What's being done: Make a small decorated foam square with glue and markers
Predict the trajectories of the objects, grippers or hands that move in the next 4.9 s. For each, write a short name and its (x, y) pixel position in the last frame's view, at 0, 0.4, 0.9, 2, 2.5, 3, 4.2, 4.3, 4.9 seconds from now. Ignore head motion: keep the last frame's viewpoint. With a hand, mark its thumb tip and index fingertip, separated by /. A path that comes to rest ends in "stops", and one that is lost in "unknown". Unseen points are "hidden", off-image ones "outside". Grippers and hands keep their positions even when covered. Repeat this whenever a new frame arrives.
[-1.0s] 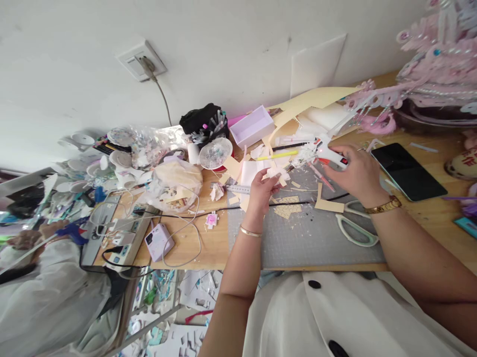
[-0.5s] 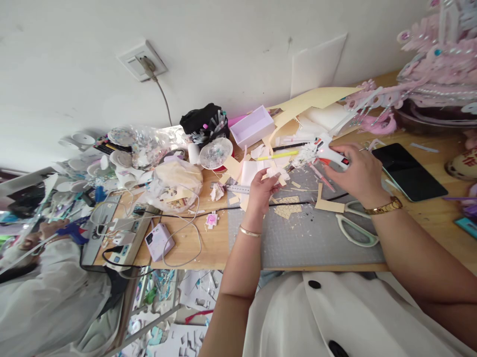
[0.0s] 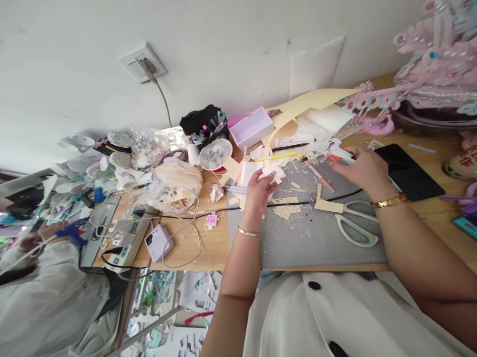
right hand: (331, 164)/(340, 153) (323, 169)/(332, 158) (295, 186)/(298, 182) (296, 188)/(297, 183) (299, 189)/(299, 190) (304, 193)/(303, 192) (304, 185)/(303, 184) (305, 185)/(304, 185) (297, 191)/(299, 191)

